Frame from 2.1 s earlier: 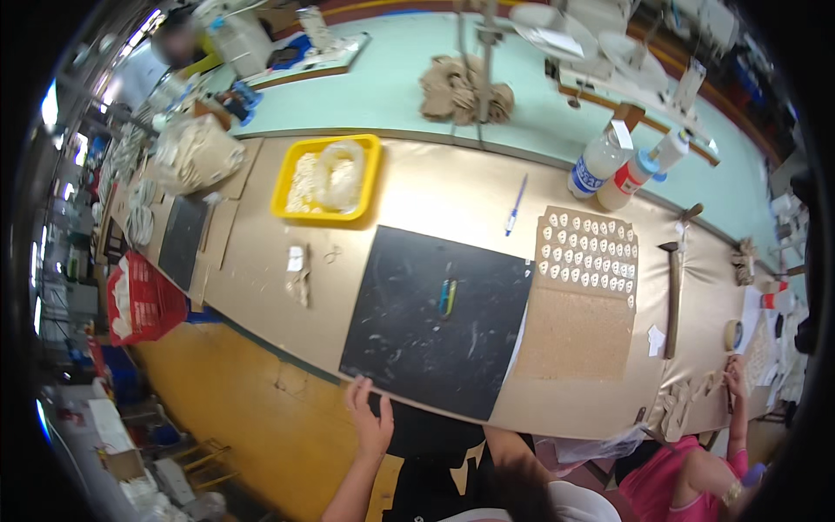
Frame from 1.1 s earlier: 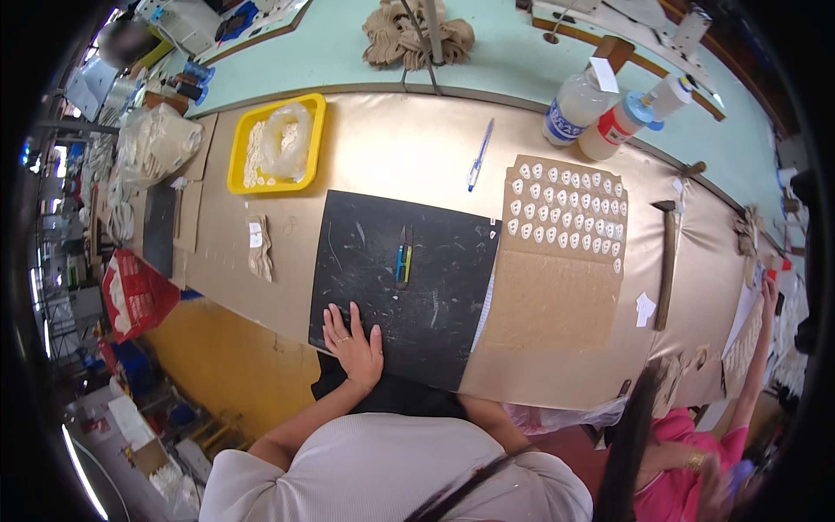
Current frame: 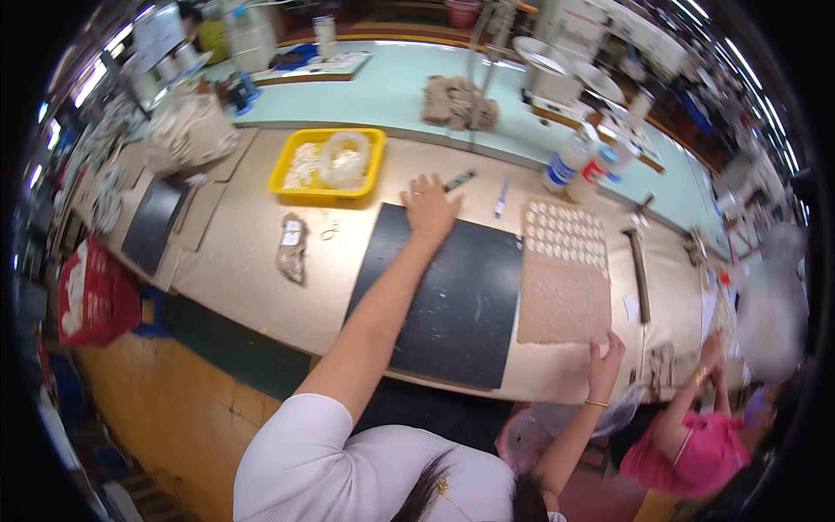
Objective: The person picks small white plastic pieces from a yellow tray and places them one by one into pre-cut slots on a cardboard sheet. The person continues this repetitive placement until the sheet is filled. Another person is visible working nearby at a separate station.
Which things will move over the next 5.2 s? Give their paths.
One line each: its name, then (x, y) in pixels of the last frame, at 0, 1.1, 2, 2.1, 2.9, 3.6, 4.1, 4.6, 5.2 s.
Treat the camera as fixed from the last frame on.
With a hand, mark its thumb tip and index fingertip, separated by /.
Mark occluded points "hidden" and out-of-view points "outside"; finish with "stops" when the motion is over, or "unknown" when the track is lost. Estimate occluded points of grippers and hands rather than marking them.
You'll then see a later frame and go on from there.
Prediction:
brown cardboard sheet with white pieces: (565, 271) (585, 288) (455, 270) (455, 276) (439, 299) (469, 295) stops
left hand: (456, 195)/(435, 172) (457, 197)/(442, 177) (369, 258)/(375, 256) (372, 255)/(377, 252) (404, 238)/(407, 232) (351, 164)/(349, 153) (361, 171)/(356, 158) (354, 155)/(345, 159) (330, 146)/(341, 145)
right hand: (591, 343)/(608, 331) (635, 331)/(635, 321) (515, 336)/(519, 326) (502, 351)/(508, 342) (463, 379)/(462, 372) (506, 342)/(508, 344) (501, 331)/(504, 331) (501, 334)/(503, 332) (482, 327)/(486, 323)

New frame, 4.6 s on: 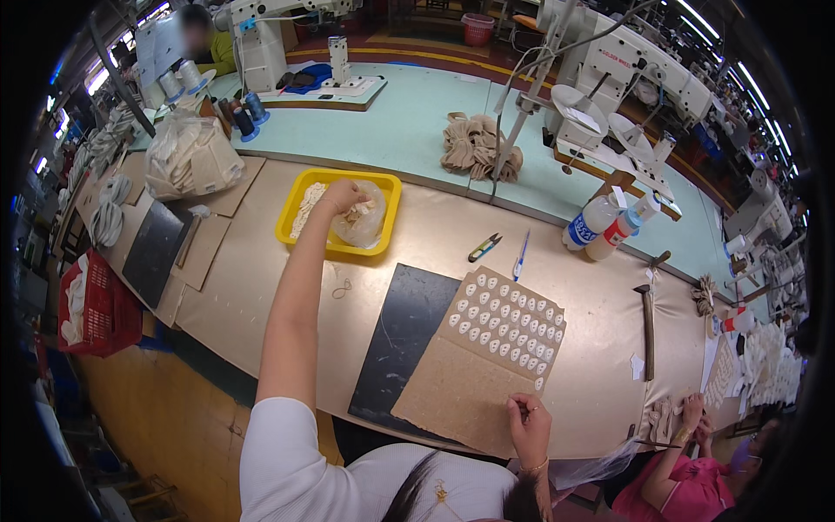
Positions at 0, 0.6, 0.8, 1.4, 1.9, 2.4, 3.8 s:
brown cardboard sheet with white pieces: (483, 360) (483, 358) (480, 353) (493, 380) stops
handful of white plastic pieces: (355, 209) (350, 210) (368, 250) (429, 393) (428, 420) (405, 402) (418, 413)
left hand: (369, 198)/(358, 201) (344, 192)/(356, 191) (367, 229)/(381, 228) (436, 375)/(452, 376) (439, 399)/(445, 411) (406, 377)/(427, 388) (432, 397)/(433, 403)
right hand: (512, 402)/(514, 400) (494, 397)/(498, 392) (446, 404)/(452, 381) (465, 415)/(469, 403) (456, 414)/(453, 404) (451, 374)/(452, 367) (464, 391)/(464, 382)

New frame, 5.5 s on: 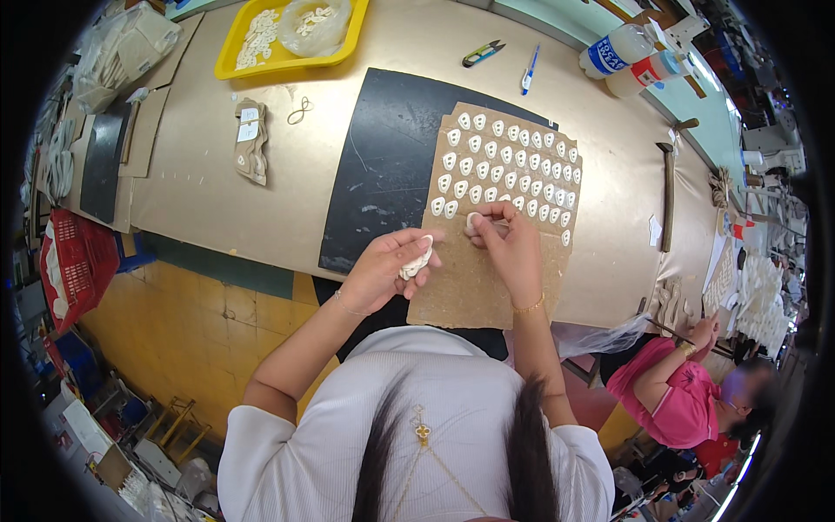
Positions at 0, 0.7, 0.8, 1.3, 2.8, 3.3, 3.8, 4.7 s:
handful of white plastic pieces: (415, 261) (414, 251) (414, 252) (422, 262) (436, 261) (434, 263) (438, 275) (436, 265)
small white plastic piece: (472, 223) (465, 208) stops
small white plastic piece: hidden hidden hidden hidden (501, 233) (492, 216) stops
left hand: (426, 237)/(442, 236) (421, 231)/(430, 234) (421, 232)/(430, 236) (430, 240)/(447, 243) (452, 253)/(460, 248) (442, 248)/(458, 248) (452, 261)/(463, 266) (454, 254)/(457, 252)
right hand: (476, 217)/(475, 211) (470, 206)/(476, 192) (469, 211)/(474, 194) (488, 225)/(489, 221) (499, 232)/(500, 223) (493, 215)/(499, 209) (455, 256)/(458, 247) (510, 220)/(513, 204)

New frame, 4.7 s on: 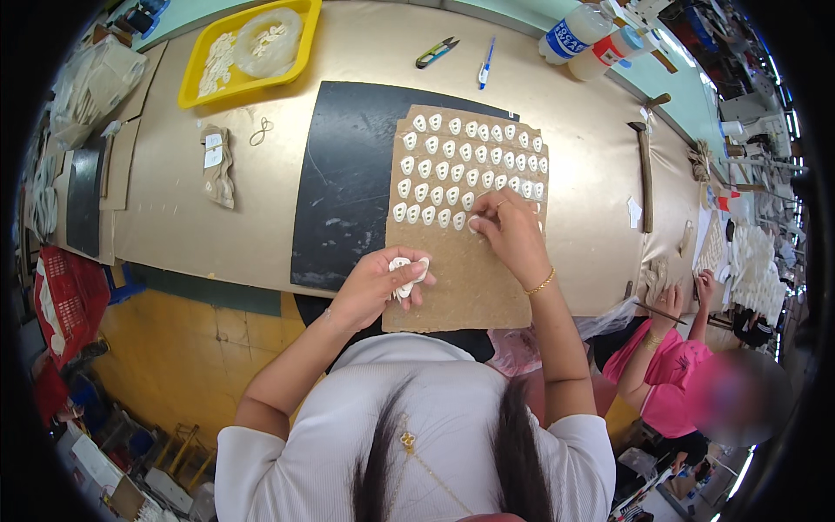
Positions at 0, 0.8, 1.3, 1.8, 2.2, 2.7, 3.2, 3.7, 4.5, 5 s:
handful of white plastic pieces: (406, 277) (413, 278) (410, 281) (417, 276) (398, 242) (379, 235) (341, 268) (326, 283) (370, 280) (379, 273)
small white plastic piece: hidden (493, 242) (495, 229) hidden hidden hidden hidden (481, 229) stops
small white plastic piece: hidden hidden hidden hidden (415, 309) (415, 309) (415, 309) (410, 309) (504, 235) (496, 227)
left hand: (422, 264)/(427, 261) (428, 259)/(439, 257) (426, 269)/(431, 265) (433, 262)/(439, 265) (407, 224)/(420, 224) (373, 207)/(398, 208) (340, 238)/(354, 224) (324, 257)/(336, 247) (377, 258)/(387, 253) (388, 253)/(396, 249)
right hand: (479, 223)/(481, 206) (492, 247)/(494, 230) (498, 227)/(497, 221) (499, 225)/(508, 206) (444, 280)/(439, 255) (435, 282)/(428, 263) (450, 276)/(450, 265) (419, 318)/(418, 303) (503, 236)/(505, 232) (497, 227)/(500, 220)

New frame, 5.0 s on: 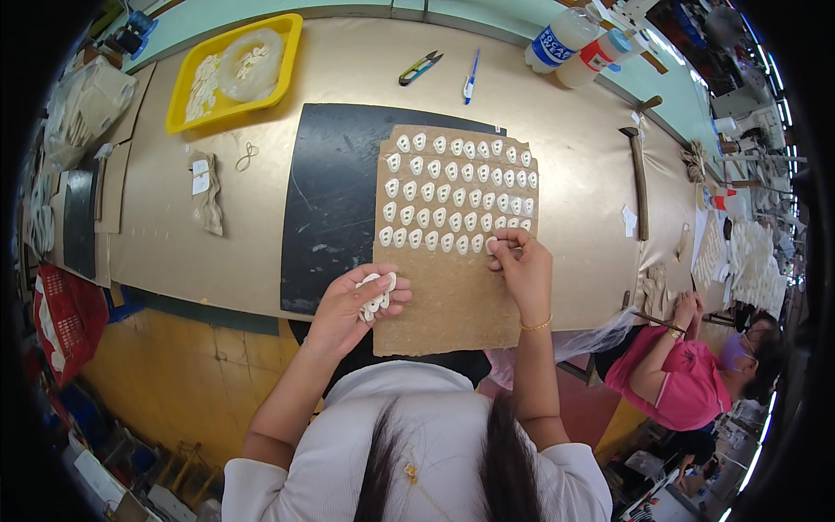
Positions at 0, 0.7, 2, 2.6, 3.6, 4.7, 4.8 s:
handful of white plastic pieces: (376, 295) (410, 299) (418, 294) (412, 303) (389, 306) stops
left hand: (384, 275)/(392, 271) (431, 288)/(429, 292) (425, 271)/(438, 281) (416, 281)/(426, 283) (394, 288)/(401, 293) stops
right hand: (493, 244)/(497, 237) (430, 296)/(426, 274) (485, 257)/(488, 245) (496, 266)/(498, 247) (509, 256)/(521, 242) (518, 256)/(520, 250) (514, 255)/(516, 250)

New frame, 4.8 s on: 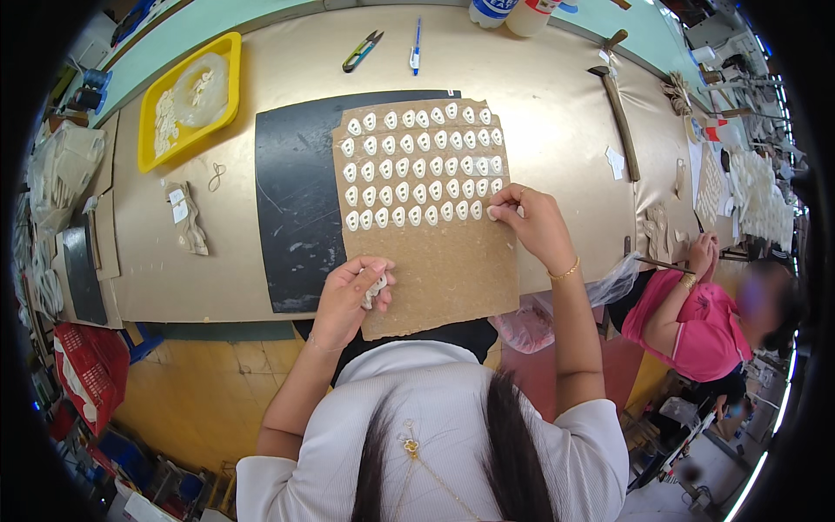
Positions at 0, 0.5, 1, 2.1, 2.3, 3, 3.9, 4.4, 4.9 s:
handful of white plastic pieces: (372, 287) (374, 287) (406, 268) (406, 269) (397, 271) (389, 267) stops
small white plastic piece: hidden hidden hidden (424, 253) (449, 242) (441, 244) (438, 233) (442, 243) (438, 246)
left hand: (378, 263)/(389, 268) (376, 261)/(391, 263) (408, 247)/(423, 231) (406, 248)/(420, 259) (398, 243)/(416, 252) (382, 230)/(402, 245) stops
right hand: (496, 210)/(498, 204) (518, 188)/(522, 176) (527, 185)/(528, 173) (424, 262)/(421, 238) (435, 251)/(432, 231) (439, 238)/(443, 234) (444, 239)/(437, 222) (440, 245)/(446, 230) (438, 246)/(445, 233)

